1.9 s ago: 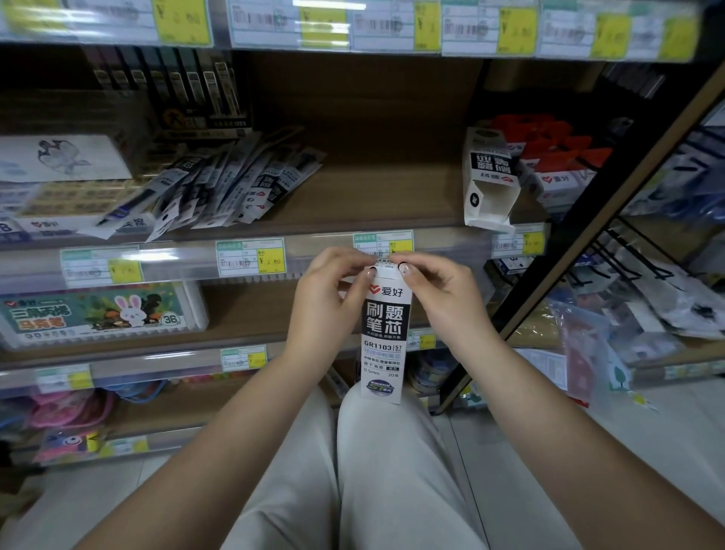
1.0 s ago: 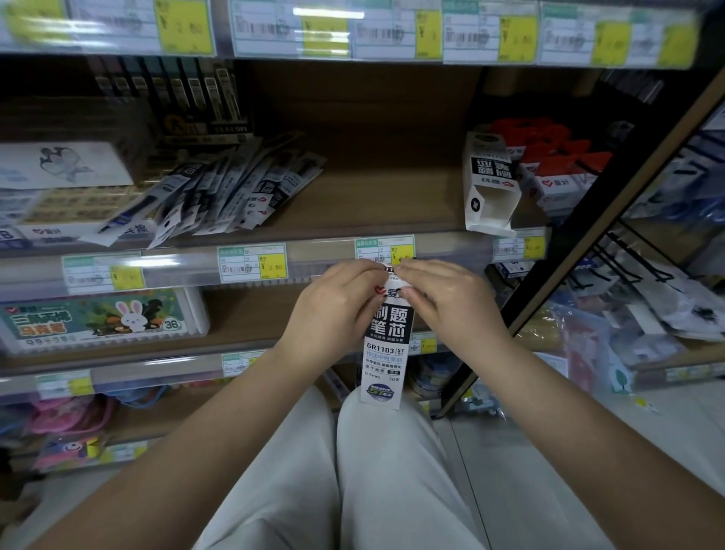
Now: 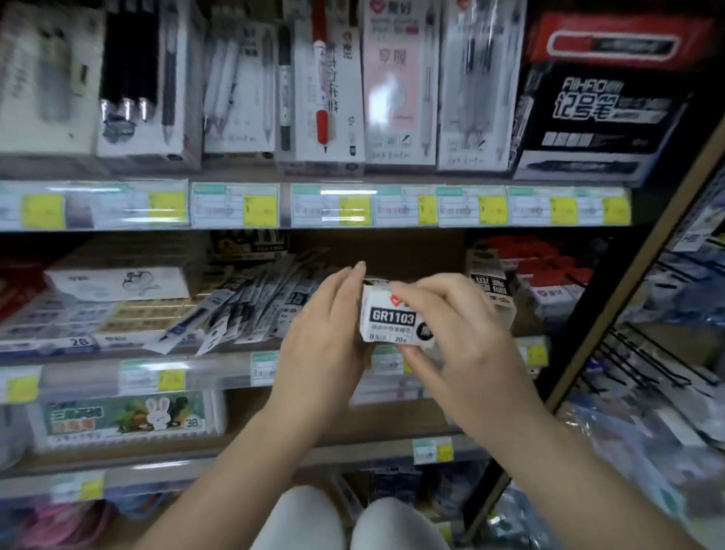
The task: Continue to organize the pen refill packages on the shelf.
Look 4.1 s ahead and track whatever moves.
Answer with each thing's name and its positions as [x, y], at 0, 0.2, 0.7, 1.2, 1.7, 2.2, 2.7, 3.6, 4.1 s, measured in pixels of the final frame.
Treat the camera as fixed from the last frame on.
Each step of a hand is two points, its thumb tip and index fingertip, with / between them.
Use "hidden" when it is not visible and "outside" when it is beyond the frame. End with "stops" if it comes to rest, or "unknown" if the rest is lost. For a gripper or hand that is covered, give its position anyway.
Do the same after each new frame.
closed white and black pen refill box: [392, 312] [387, 300] [385, 278] stops
bunch of pen refill packages: [210, 312] [210, 312] [210, 312] [210, 312] [263, 276] [262, 273] [267, 266] [363, 313] [383, 376]
left hand: [369, 334]/[359, 267] [322, 337]/[316, 292] [227, 330]/[215, 321] [267, 310]/[244, 294] [262, 303]/[250, 287] [271, 302]/[246, 279] [262, 298]/[252, 267] [383, 355]/[361, 299] [377, 361]/[378, 349]
right hand: [407, 331]/[400, 279] [410, 333]/[393, 303] [402, 319]/[376, 282] [345, 322]/[339, 283] [335, 329]/[324, 294] [339, 333]/[325, 301] [344, 326]/[331, 295] [354, 317]/[351, 308] [387, 326]/[381, 322]

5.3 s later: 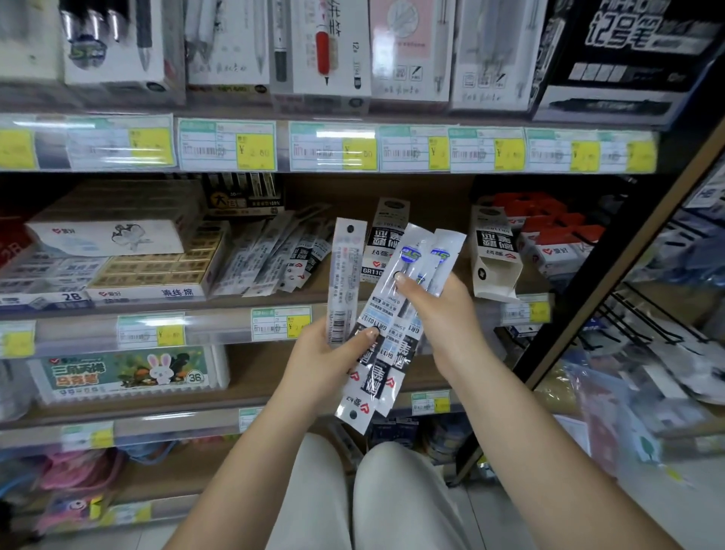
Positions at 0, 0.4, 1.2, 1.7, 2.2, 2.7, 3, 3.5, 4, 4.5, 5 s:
bunch of pen refill packages: [385, 323] [342, 308] [297, 317] [297, 304] [280, 288] [296, 313] [319, 334] [319, 320] [322, 330] [277, 320] [274, 315]
left hand: [373, 328]/[376, 323] [350, 326]/[352, 319] [295, 289]/[326, 324] [290, 298]/[307, 304] [289, 269]/[295, 273] [287, 281]/[306, 299] [311, 308]/[332, 319] [316, 300]/[335, 308] [318, 293]/[342, 326] [289, 299]/[296, 306] [271, 294]/[286, 297]
right hand: [397, 271]/[400, 259] [414, 271]/[411, 258] [429, 258]/[435, 270] [391, 290]/[392, 305] [343, 330]/[344, 342] [368, 300]/[368, 300] [376, 315]/[354, 298] [361, 304]/[357, 294] [350, 335]/[355, 325] [381, 263]/[389, 259] [358, 286]/[368, 294]

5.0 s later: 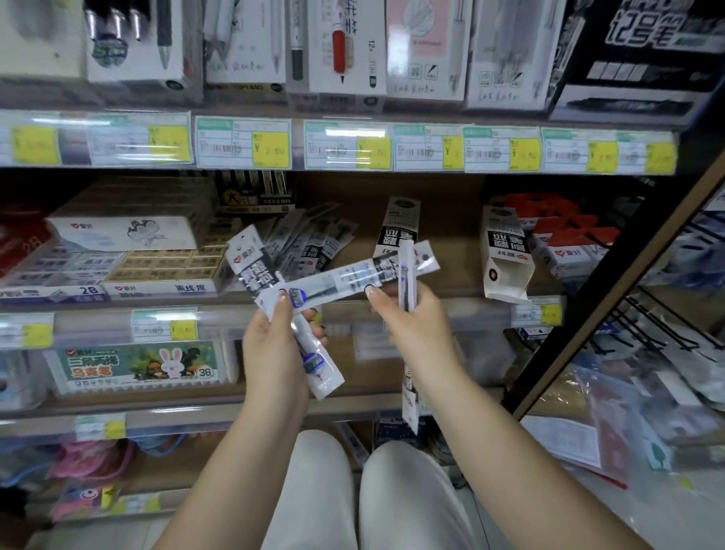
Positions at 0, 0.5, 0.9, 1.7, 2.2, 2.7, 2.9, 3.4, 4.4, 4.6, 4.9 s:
bunch of pen refill packages: [284, 312] [323, 335] [319, 327] [334, 324] [342, 315] [341, 317] [339, 317] [325, 314] [312, 303] [328, 310] [344, 317]
left hand: [282, 291]/[297, 294] [313, 318]/[334, 331] [326, 311]/[346, 312] [325, 311]/[344, 308] [344, 315]/[354, 301] [347, 317]/[351, 302] [341, 316]/[347, 299] [327, 312]/[333, 297] [306, 303]/[326, 302] [320, 316]/[333, 304] [333, 325]/[348, 317]
right hand: [368, 285]/[378, 293] [396, 277]/[394, 276] [351, 316]/[356, 313] [342, 321]/[341, 309] [351, 311]/[345, 298] [348, 317]/[347, 301] [354, 296]/[347, 297] [372, 292]/[360, 298] [359, 344]/[361, 335] [364, 348]/[378, 344] [374, 360]/[390, 353]

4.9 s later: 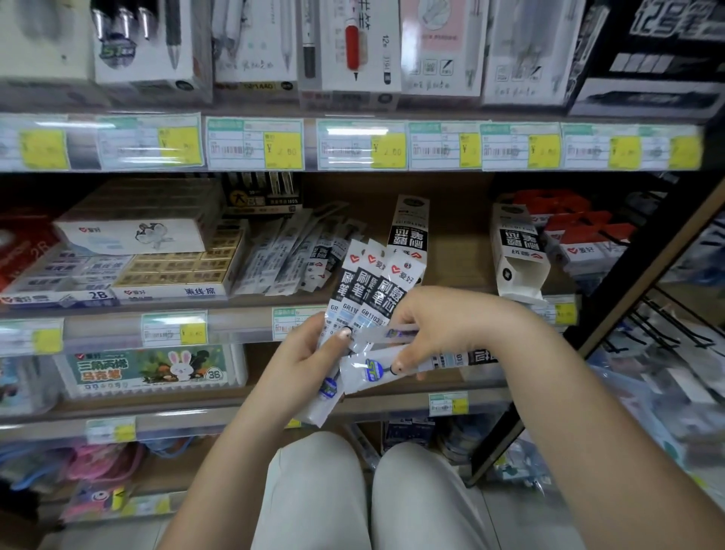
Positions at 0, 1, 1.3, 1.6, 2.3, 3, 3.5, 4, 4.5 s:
bunch of pen refill packages: [357, 320] [290, 304] [324, 305] [327, 314] [330, 312] [339, 309] stops
left hand: [346, 328]/[361, 320] [307, 304]/[310, 294] [335, 313]/[337, 303] [338, 315]/[346, 320] [331, 311]/[345, 300] [339, 317]/[341, 302] [345, 322]/[341, 304] stops
right hand: [389, 363]/[405, 357] [415, 253]/[429, 264] [378, 284]/[385, 282] [384, 283]/[388, 277] [358, 312]/[356, 304] [359, 323]/[360, 321] [360, 320]/[363, 318] [404, 270]/[378, 269] [438, 255]/[420, 254]

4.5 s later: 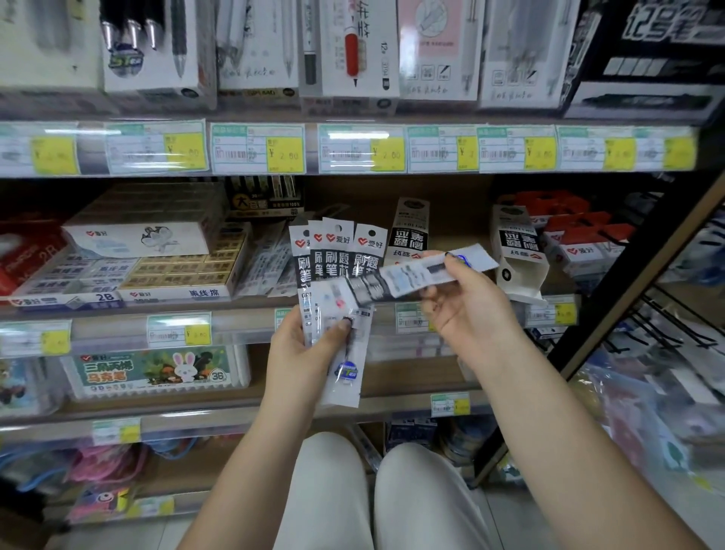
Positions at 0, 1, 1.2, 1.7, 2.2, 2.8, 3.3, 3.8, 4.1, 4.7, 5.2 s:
bunch of pen refill packages: [338, 312] [330, 309] [327, 310] [323, 309] [336, 305] [342, 311] [342, 314] [343, 308] [350, 312] [349, 305] [349, 305]
left hand: [344, 322]/[338, 303] [338, 318]/[332, 305] [334, 318]/[328, 305] [332, 316]/[326, 302] [337, 323]/[334, 300] [343, 327]/[350, 304] [350, 327]/[352, 310] [347, 323]/[362, 306] [325, 312]/[350, 307] [316, 320]/[333, 308] [328, 322]/[351, 308]
right hand: [438, 256]/[419, 255] [423, 288]/[440, 290] [411, 303]/[433, 302] [372, 323]/[377, 304] [365, 340]/[364, 330] [366, 346]/[367, 336] [369, 348]/[371, 341] [350, 341]/[338, 334] [354, 344]/[340, 332] [356, 345]/[345, 328] [358, 344]/[346, 326]

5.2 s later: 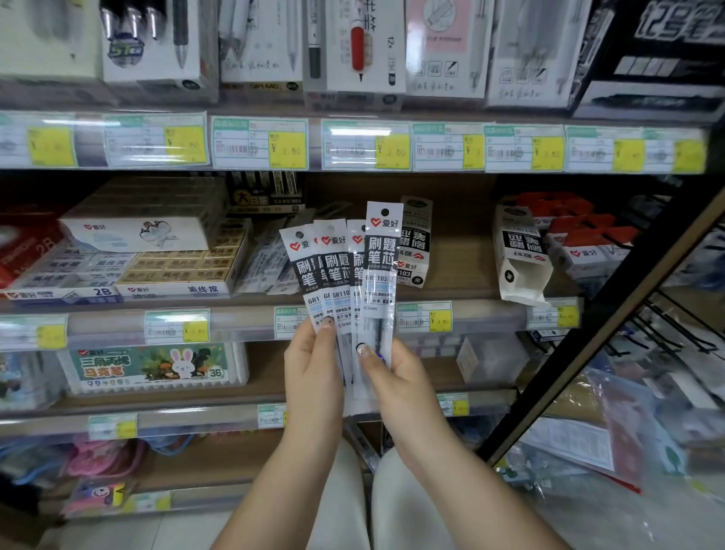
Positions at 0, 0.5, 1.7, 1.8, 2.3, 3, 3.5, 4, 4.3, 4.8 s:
bunch of pen refill packages: [350, 304] [350, 304] [319, 308] [306, 302] [228, 277] [238, 292] [263, 303] [283, 324] [298, 330] [347, 358]
single pen refill package: hidden hidden hidden hidden [325, 260] [314, 250] [340, 224] [416, 264] [418, 333] [389, 351]
left hand: [328, 321]/[352, 307] [335, 321]/[349, 301] [348, 321]/[354, 305] [332, 316]/[345, 302] [256, 284]/[261, 272] [263, 297]/[267, 279] [286, 308]/[292, 292] [305, 342]/[315, 327] [323, 349]/[330, 337] [389, 349]/[399, 359]
right hand: [358, 343]/[347, 325] [357, 345]/[347, 327] [334, 344]/[317, 324] [318, 336]/[303, 322] [347, 261]/[314, 234] [340, 265]/[330, 254] [353, 240]/[351, 230] [437, 253]/[432, 249] [424, 261]/[434, 265] [437, 232]/[384, 267]

